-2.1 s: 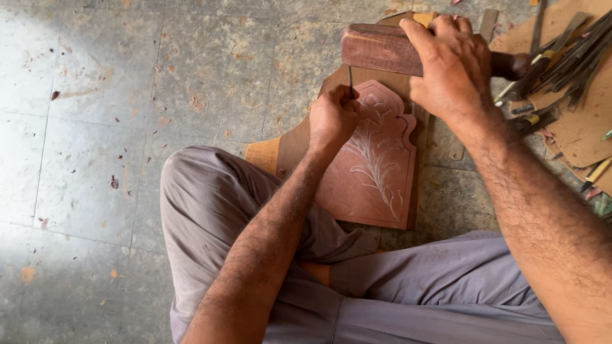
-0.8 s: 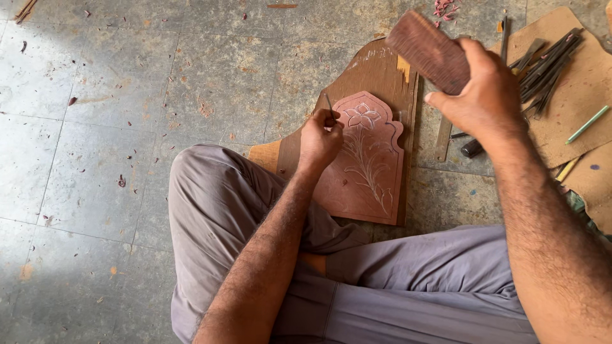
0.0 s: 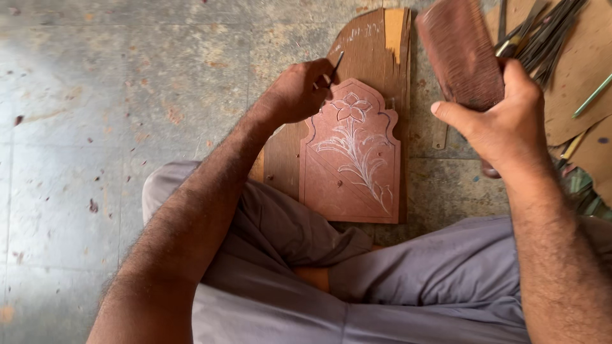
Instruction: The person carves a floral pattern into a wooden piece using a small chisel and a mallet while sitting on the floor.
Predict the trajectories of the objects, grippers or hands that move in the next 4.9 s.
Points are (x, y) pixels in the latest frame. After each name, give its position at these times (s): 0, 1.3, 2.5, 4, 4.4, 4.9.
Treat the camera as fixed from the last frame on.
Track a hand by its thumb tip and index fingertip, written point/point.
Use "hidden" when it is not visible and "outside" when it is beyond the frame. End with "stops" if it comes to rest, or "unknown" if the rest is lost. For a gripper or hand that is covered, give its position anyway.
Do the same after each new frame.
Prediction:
wooden mallet: (467, 72) (434, 76) (426, 72) (411, 58) stops
small thin metal chisel: (334, 73) (368, 91) (368, 87) (362, 86) (358, 86) (349, 84)
left hand: (326, 84)/(333, 81) (359, 98)/(362, 103) (360, 96)/(359, 100) (359, 101)/(358, 101) (362, 104)/(356, 99) (359, 108)/(350, 105)
right hand: (439, 106)/(469, 75) (413, 100)/(442, 56) (406, 97)/(433, 51) (409, 90)/(416, 31) (411, 93)/(414, 30) (406, 93)/(413, 26)

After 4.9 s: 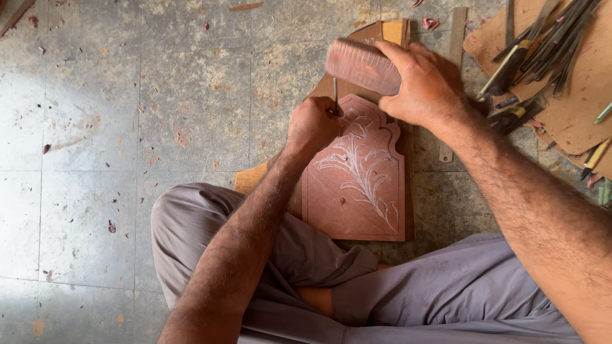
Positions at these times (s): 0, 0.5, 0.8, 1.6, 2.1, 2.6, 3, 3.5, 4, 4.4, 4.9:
wooden mallet: (385, 73) (390, 57) (393, 54) (381, 66) (382, 60) (383, 53) (395, 58) (402, 56) (406, 47) (414, 66) (423, 68)
small thin metal chisel: (336, 98) (316, 106) (324, 98) (334, 107) (344, 108) (346, 105) (349, 105) (355, 104) (359, 104) (361, 105) (368, 108)
left hand: (346, 121)/(338, 118) (321, 120)/(322, 116) (331, 113)/(329, 106) (343, 110)/(342, 108) (350, 110)/(349, 111) (352, 111)/(352, 108) (355, 112)/(353, 109) (357, 113)/(359, 110) (359, 114)/(363, 112) (360, 116)/(362, 116) (365, 120)/(363, 120)
right hand: (387, 105)/(386, 43) (391, 89)/(398, 30) (394, 86)/(398, 29) (380, 93)/(377, 31) (388, 70)/(359, 47) (378, 85)/(372, 33) (397, 77)/(379, 40) (392, 90)/(389, 33) (392, 79)/(402, 21) (407, 95)/(403, 39) (411, 97)/(423, 41)

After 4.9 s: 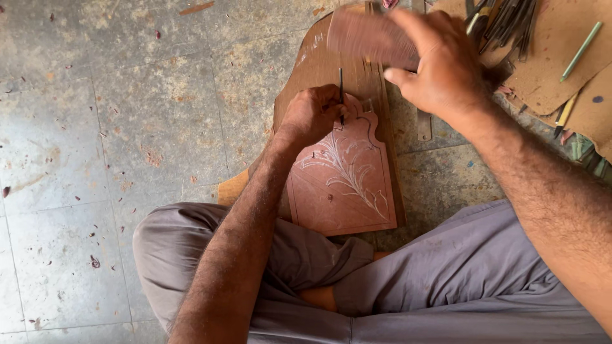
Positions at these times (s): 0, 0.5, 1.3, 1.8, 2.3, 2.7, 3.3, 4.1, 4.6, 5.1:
wooden mallet: (394, 43) (399, 42) (397, 62) (447, 62) (441, 98) (415, 80) (370, 40) (350, 59) (358, 53) (361, 42)
small thin metal chisel: (341, 95) (343, 95) (346, 98) (299, 105) (347, 155) (331, 135) (305, 101) (313, 103) (319, 104) (320, 100)
left hand: (340, 108)/(338, 108) (343, 108)/(345, 109) (345, 112)/(352, 113) (299, 102)/(303, 102) (328, 166)/(334, 164) (340, 139)/(348, 136) (317, 105)/(313, 101) (322, 109)/(321, 106) (325, 108)/(322, 104) (328, 106)/(326, 102)
right hand: (385, 77)/(390, 13) (389, 81)/(405, 13) (397, 96)/(393, 34) (431, 110)/(464, 41) (426, 140)/(457, 78) (405, 125)/(422, 67) (374, 74)/(365, 7) (365, 73)/(337, 42) (376, 67)/(340, 29) (377, 60)/(349, 10)

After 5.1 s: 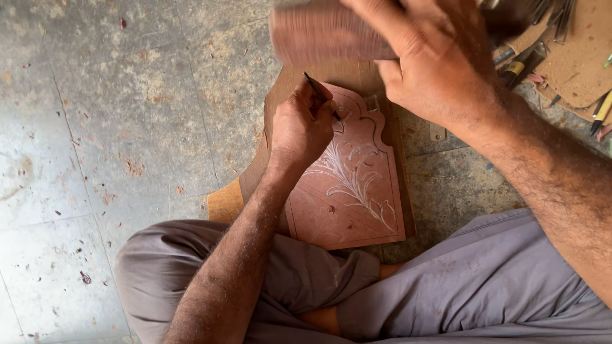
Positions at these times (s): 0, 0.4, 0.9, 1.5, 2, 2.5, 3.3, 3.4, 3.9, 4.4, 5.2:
wooden mallet: (368, 29) (379, 36) (393, 32) (398, 38) (419, 35) (443, 26) (416, 76) (396, 75) (300, 34) (299, 21) (285, 39)
small thin metal chisel: (321, 95) (328, 97) (333, 97) (339, 98) (317, 83) (287, 93) (245, 108) (240, 100) (254, 99) (249, 101) (262, 95)
left hand: (330, 102)/(328, 98) (329, 106)/(330, 101) (335, 108)/(336, 103) (340, 110)/(342, 108) (328, 103)/(329, 104) (344, 169)/(348, 161) (249, 114)/(260, 111) (248, 105)/(256, 102) (263, 100)/(256, 98) (259, 103)/(253, 100) (269, 101)/(266, 99)
right hand: (387, 49)/outside (403, 53)/outside (412, 54)/outside (407, 66)/outside (427, 70)/outside (441, 81)/outside (410, 131)/(432, 57) (394, 127)/(413, 54) (319, 55)/outside (325, 44)/outside (309, 65)/(263, 14)

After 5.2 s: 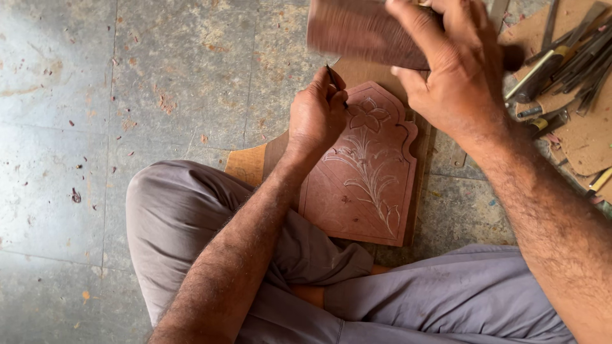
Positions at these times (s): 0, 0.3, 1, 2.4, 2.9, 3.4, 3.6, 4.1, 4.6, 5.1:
wooden mallet: (397, 34) (400, 38) (413, 39) (379, 40) (363, 40) (344, 43) (351, 45) (337, 51) (373, 28) (360, 35)
small thin metal chisel: (336, 84) (340, 84) (342, 86) (334, 93) (325, 93) (319, 96) (316, 98) (314, 101) (315, 99) (324, 94)
left hand: (340, 92)/(339, 89) (347, 95)/(344, 92) (347, 98)/(345, 95) (342, 98)/(339, 95) (338, 98)/(335, 98) (335, 96)/(331, 95) (335, 95)/(330, 95) (342, 94)/(329, 96) (324, 97)/(321, 93) (337, 98)/(336, 96)
right hand: (402, 66)/(394, 4) (418, 66)/(400, 11) (405, 69)/(403, 0) (379, 54)/(364, 15) (351, 87)/(344, 18) (342, 80)/(329, 29) (349, 66)/(322, 36) (335, 65)/(317, 40) (377, 34)/(348, 5) (354, 67)/(346, 16)

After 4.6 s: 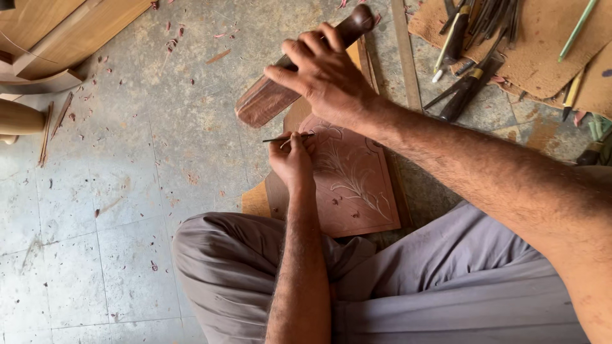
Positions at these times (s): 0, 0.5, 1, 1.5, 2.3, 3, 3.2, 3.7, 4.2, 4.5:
wooden mallet: (295, 75) (287, 83) (292, 95) (291, 100) (342, 29) (431, 90) (422, 85) (419, 87) (418, 86) (404, 88)
small thin metal chisel: (288, 138) (293, 131) (293, 140) (294, 146) (300, 111) (355, 93) (364, 96) (363, 99) stops
left hand: (294, 133)/(291, 132) (305, 131)/(303, 129) (305, 132)/(302, 133) (309, 134)/(304, 134) (307, 109)/(311, 109) (351, 95)/(359, 95) (355, 102)/(363, 105) (358, 105)/(363, 107) (358, 108)/(362, 112) (359, 111)/(362, 114)
right hand: (303, 76)/(266, 69) (296, 106)/(267, 77) (293, 107)/(266, 101) (292, 114)/(264, 110) (363, 47)/(342, 5) (409, 128)/(431, 100) (405, 120)/(428, 87) (404, 120)/(426, 88) (403, 120)/(425, 81) (404, 116)/(415, 62)

